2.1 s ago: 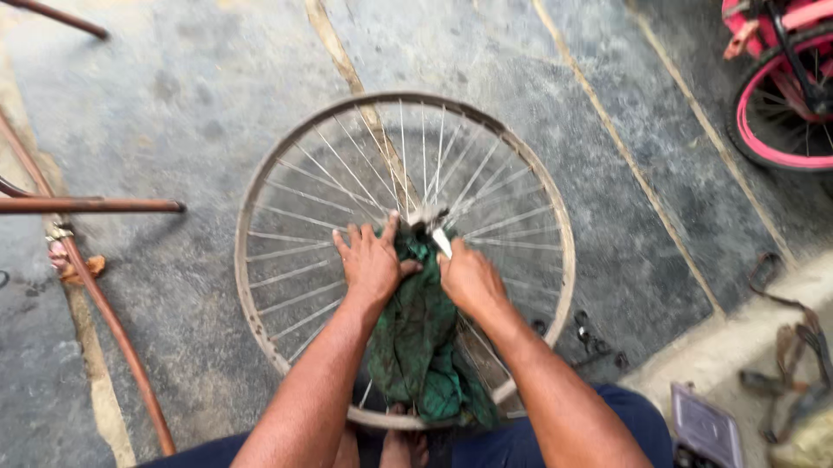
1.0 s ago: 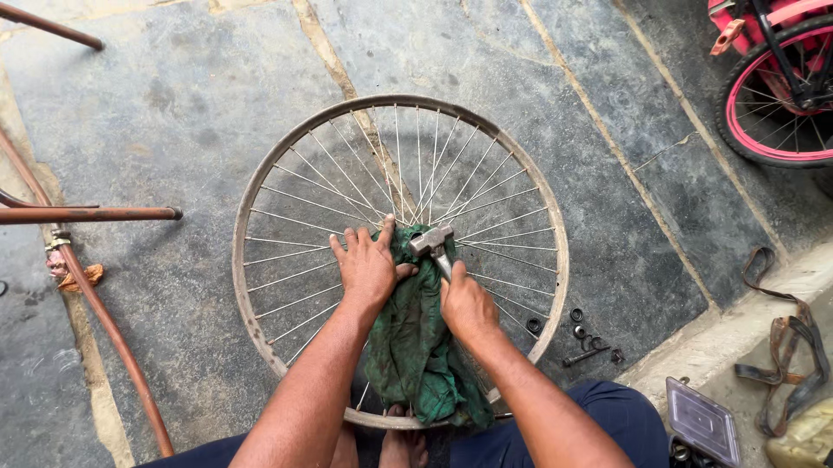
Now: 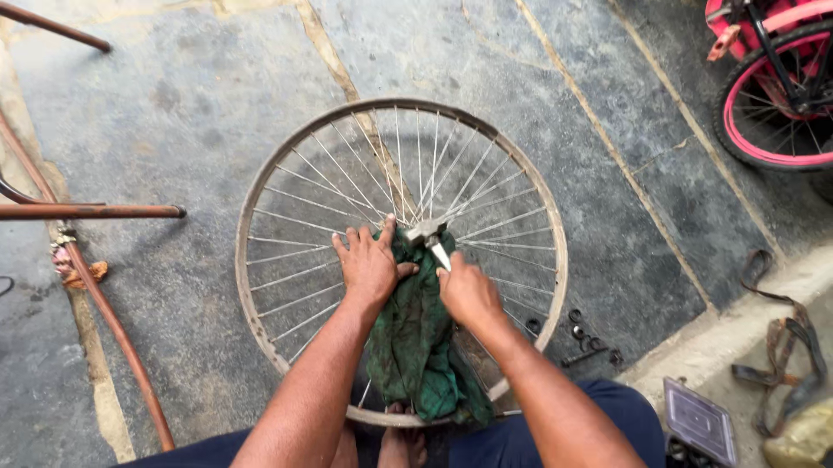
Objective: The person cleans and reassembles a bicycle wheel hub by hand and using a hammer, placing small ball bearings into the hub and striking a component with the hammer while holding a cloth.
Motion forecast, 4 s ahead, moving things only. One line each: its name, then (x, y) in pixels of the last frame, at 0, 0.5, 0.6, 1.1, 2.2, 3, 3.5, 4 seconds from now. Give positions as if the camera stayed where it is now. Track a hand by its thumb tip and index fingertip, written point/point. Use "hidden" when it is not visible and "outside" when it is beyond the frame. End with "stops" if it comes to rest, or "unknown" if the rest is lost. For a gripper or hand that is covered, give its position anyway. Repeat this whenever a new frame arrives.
steel hammer: (444, 260) (642, 335) (674, 353) (697, 366) (677, 337) (584, 316) (457, 265) (472, 267)
green cloth rag: (418, 331) (418, 331) (418, 331) (418, 331) (418, 331) (418, 331) (418, 331) (410, 350)
small silver metal socket: hidden hidden hidden hidden (469, 252) (423, 237) (424, 243) (424, 252)
left hand: (420, 277)/(391, 218) (414, 259)/(386, 209) (434, 250)/(416, 207) (573, 340)/(571, 337) (484, 260)/(472, 240) (427, 251)/(420, 226) (428, 259)/(420, 233) (425, 262)/(421, 236)
right hand: (442, 270)/(459, 267) (622, 327)/(624, 326) (655, 342)/(656, 338) (678, 354)/(681, 347) (654, 330)/(660, 326) (564, 321)/(569, 309) (446, 272)/(462, 267) (449, 270)/(466, 259)

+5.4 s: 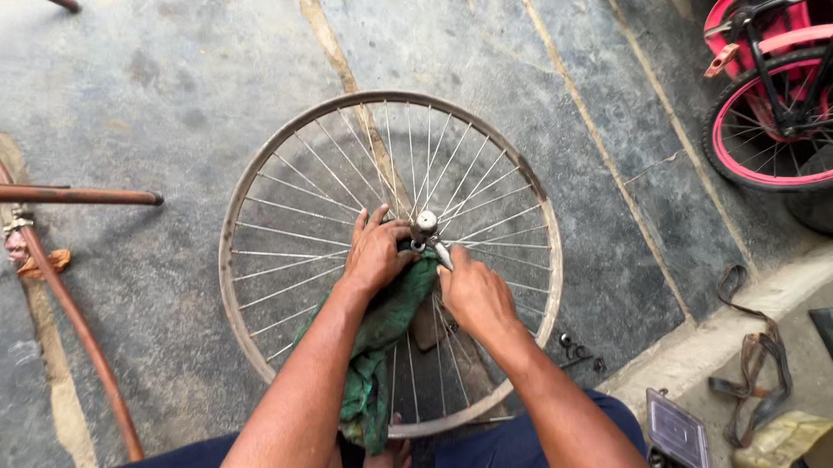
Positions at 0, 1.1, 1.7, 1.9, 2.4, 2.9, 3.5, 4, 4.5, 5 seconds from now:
steel hammer: (444, 256) (475, 272) (474, 307) (467, 265) (467, 236) (472, 293) (467, 254) (472, 240) (480, 295) (456, 281)
green cloth rag: (374, 335) (370, 332) (327, 295) (316, 281) (307, 246) (306, 231) (341, 173) (388, 162) (416, 163) (456, 171)
right hand: (444, 268)/(461, 259) (467, 281)/(478, 279) (463, 302)/(475, 300) (459, 274)/(472, 266) (457, 258)/(473, 246) (458, 295)/(467, 300) (457, 265)/(472, 259) (463, 257)/(479, 249) (465, 291)/(476, 295) (444, 287)/(457, 284)

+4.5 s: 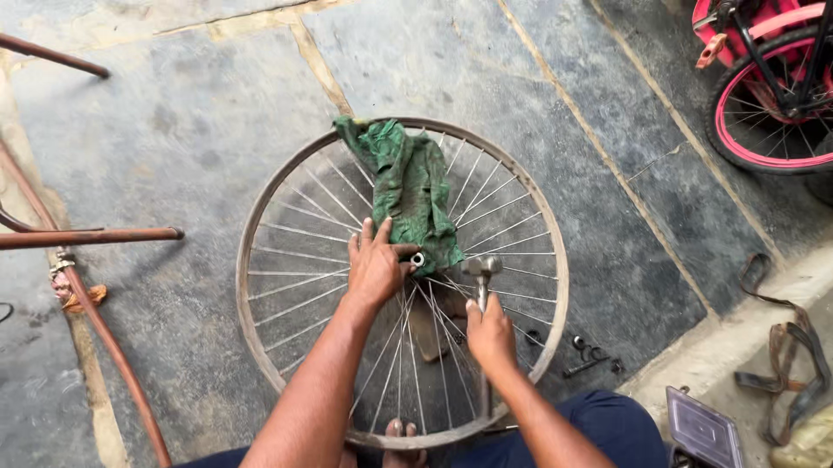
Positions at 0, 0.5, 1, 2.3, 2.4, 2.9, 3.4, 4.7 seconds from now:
steel hammer: (483, 304) (456, 292) (454, 267) (449, 278) (456, 280) (465, 294) (465, 345) (475, 249)
green cloth rag: (410, 185) (448, 189) (490, 229) (449, 341) (440, 340) (433, 356) (411, 358) (323, 278)
left hand: (413, 269)/(417, 246) (419, 269)/(410, 248) (417, 266)/(414, 244) (415, 272)/(417, 248) (415, 273)/(417, 248) (413, 275)/(422, 252) (423, 273)/(419, 249) (428, 279)/(415, 254)
right hand: (467, 302)/(479, 305) (445, 299)/(458, 295) (449, 272)/(464, 263) (450, 283)/(468, 262) (451, 288)/(466, 276) (459, 303)/(473, 300) (452, 340)/(461, 345) (466, 265)/(480, 253)

